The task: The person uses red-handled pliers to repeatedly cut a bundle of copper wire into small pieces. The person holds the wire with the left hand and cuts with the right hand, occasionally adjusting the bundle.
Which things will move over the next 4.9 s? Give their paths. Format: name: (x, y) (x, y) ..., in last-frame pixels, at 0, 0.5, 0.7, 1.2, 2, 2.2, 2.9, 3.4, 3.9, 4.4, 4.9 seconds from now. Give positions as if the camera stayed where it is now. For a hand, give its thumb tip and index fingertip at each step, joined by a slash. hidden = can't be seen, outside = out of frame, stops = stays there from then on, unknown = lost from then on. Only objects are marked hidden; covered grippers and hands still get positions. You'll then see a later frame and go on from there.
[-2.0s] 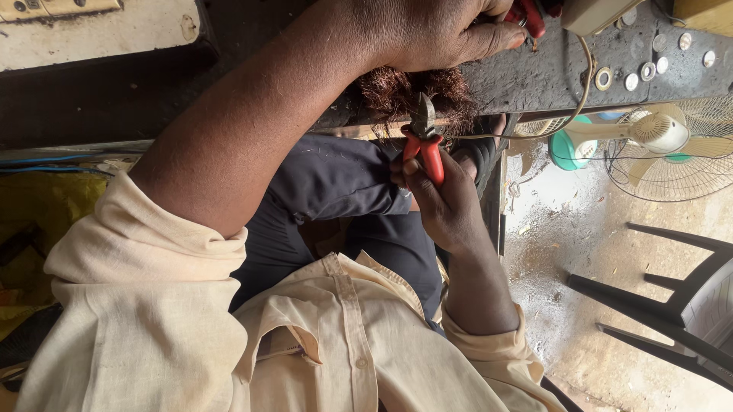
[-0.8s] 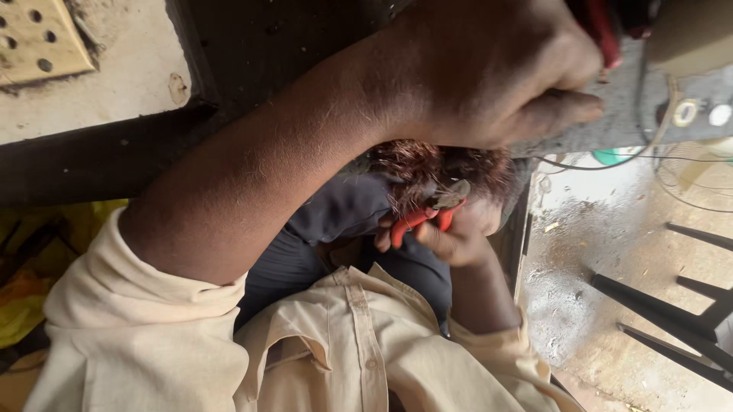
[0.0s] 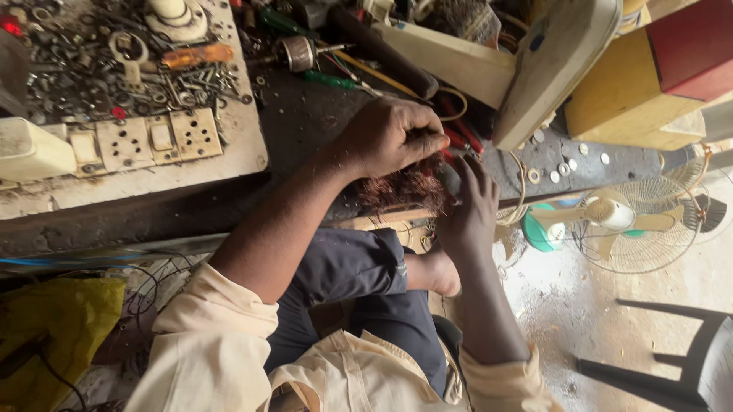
red-handled cutting pliers: (450, 160) (442, 173) stops
copper wire bundle: (403, 183) (392, 186) (391, 188) (399, 185) (399, 182) (398, 194) (383, 216) (378, 225) (390, 211) (387, 199) (386, 197)
left hand: (447, 144)/(439, 138) (452, 145)/(441, 136) (452, 146)/(441, 137) (448, 143)/(439, 137) (400, 244)/(392, 177) (398, 256)/(386, 190) (373, 242)/(362, 195) (372, 247)/(372, 206) (376, 244)/(384, 204) (375, 237)/(371, 194) (378, 235)/(369, 194)
right hand: (452, 198)/(465, 158) (399, 203)/(425, 179) (421, 194)/(432, 180) (437, 177)/(441, 167) (435, 192)/(427, 177) (435, 203)/(427, 187) (420, 250)/(427, 228) (386, 232)/(394, 197) (396, 228)/(393, 182) (394, 216)/(391, 186) (398, 223)/(396, 194)

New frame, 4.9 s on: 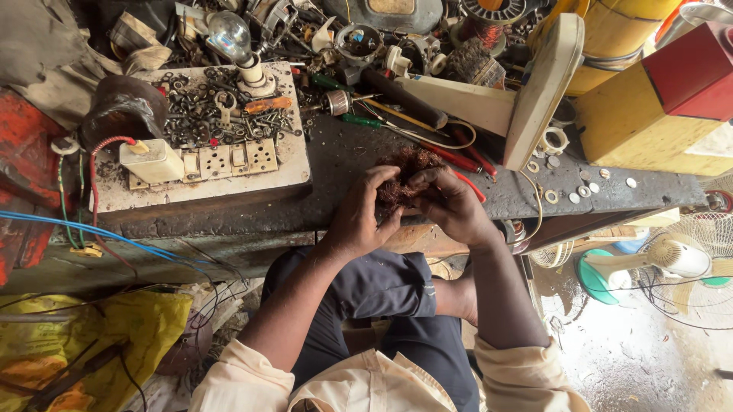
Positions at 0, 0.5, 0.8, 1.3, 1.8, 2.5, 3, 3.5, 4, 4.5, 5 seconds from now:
copper wire bundle: (404, 180) (404, 180) (403, 176) (400, 178) (397, 181) (401, 180) (406, 177) (409, 179) (416, 185) (413, 192) (411, 179)
red-handled screwdriver: (435, 149) (435, 149) (435, 149) (435, 149) (435, 149) (435, 149) (435, 149) (435, 149) (435, 149) (436, 160) (480, 195)
left hand: (400, 210)/(390, 169) (400, 216)/(386, 162) (398, 212)/(387, 164) (396, 210)/(389, 172) (396, 208)/(391, 175) (403, 215)/(395, 180) (406, 205)/(393, 183) (407, 202)/(393, 192) (403, 214)/(389, 178) (414, 231)/(389, 159) (410, 218)/(379, 137)
right hand: (417, 207)/(413, 181) (401, 214)/(392, 171) (400, 207)/(400, 176) (396, 196)/(402, 182) (407, 187)/(408, 183) (405, 191)/(406, 187) (404, 190)/(408, 185) (406, 200)/(413, 194) (444, 174)/(450, 157) (453, 170)/(453, 166) (489, 225)/(495, 212)

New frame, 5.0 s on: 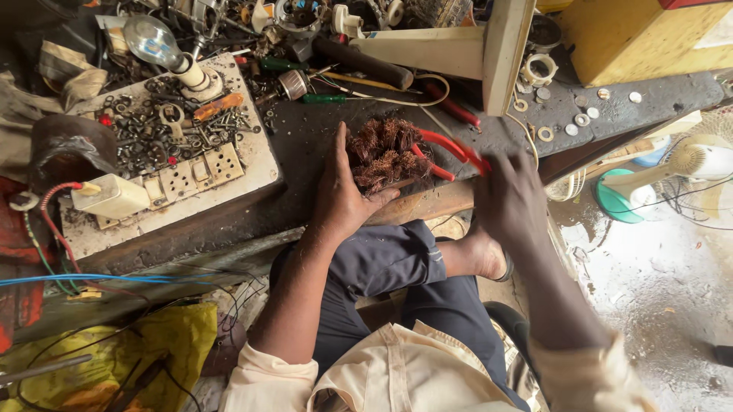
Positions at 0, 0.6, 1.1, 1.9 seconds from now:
copper wire bundle: (386, 156) (370, 165) (372, 167) (384, 168)
red-handled screwdriver: (465, 150) (445, 259) (456, 267) (448, 236)
left hand: (396, 194)/(338, 122) (389, 192)/(321, 137) (394, 191)/(334, 146) (411, 184)/(360, 142)
right hand: (481, 179)/(485, 164) (455, 295)/(456, 275) (472, 302)/(475, 280) (463, 265)/(455, 242)

